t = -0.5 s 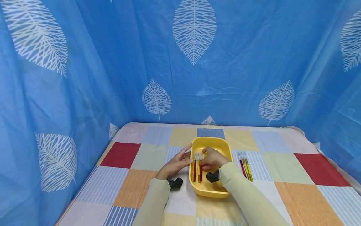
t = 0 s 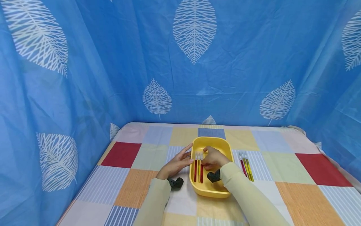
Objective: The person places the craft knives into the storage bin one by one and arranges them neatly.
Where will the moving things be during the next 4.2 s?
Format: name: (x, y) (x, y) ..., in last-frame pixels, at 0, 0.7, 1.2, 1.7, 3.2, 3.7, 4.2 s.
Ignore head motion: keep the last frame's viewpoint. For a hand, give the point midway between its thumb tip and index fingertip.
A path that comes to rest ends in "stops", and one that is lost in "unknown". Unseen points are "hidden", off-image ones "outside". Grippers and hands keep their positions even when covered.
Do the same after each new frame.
right hand: (204, 158) (205, 155) (207, 155) (215, 154) (246, 158) (251, 162) (250, 163)

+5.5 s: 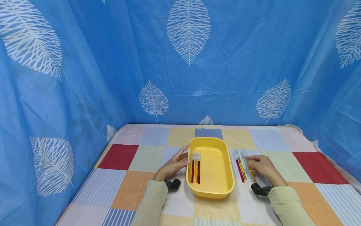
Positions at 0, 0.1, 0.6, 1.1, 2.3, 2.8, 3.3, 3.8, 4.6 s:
yellow craft knife with clear cap: (249, 167) (249, 166) (243, 160) (238, 159) (214, 157) (207, 157) (204, 160) (203, 164) (201, 167)
right hand: (250, 161) (249, 160) (243, 156) (236, 154) (213, 154) (207, 155) (204, 160) (203, 164) (202, 166)

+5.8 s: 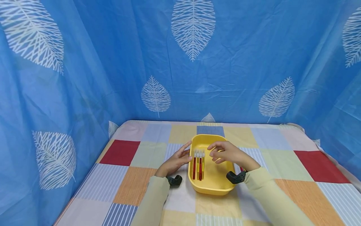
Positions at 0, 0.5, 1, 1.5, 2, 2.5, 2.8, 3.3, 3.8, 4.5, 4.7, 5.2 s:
yellow craft knife with clear cap: (243, 163) (243, 163) (243, 163) (243, 163) (243, 163) (244, 163) (245, 162) (247, 162) (246, 157) (241, 153) (239, 152) (230, 153)
right hand: (210, 154) (220, 152) (234, 151) (242, 154) (246, 160) (244, 162) (245, 163) (246, 160) (245, 155) (240, 151) (238, 151) (230, 152)

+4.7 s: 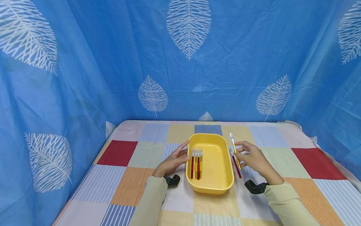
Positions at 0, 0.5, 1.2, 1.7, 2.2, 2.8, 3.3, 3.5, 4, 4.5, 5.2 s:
yellow craft knife with clear cap: (236, 152) (227, 152) (215, 154) (210, 157) (206, 161) (204, 163) stops
right hand: (235, 150) (227, 151) (216, 153) (211, 157) (207, 160) (206, 163) (206, 162) (206, 161) (206, 159) (209, 152) (225, 144)

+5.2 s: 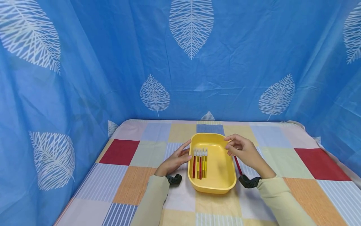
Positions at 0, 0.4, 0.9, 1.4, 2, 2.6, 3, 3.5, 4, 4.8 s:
red craft knife with clear cap: (237, 163) (237, 163) (237, 163) (237, 163) (238, 163) (239, 163) (241, 161) (240, 157) (235, 154) (222, 155)
right hand: (227, 144) (236, 147) (239, 154) (240, 158) (237, 161) (240, 162) (241, 158) (240, 154) (235, 151) (223, 153)

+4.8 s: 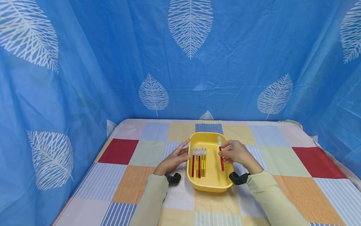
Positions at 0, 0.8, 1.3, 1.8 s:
red craft knife with clear cap: (221, 154) (212, 157) (209, 160) (208, 162)
right hand: (222, 152) (213, 156) (209, 158) (210, 162)

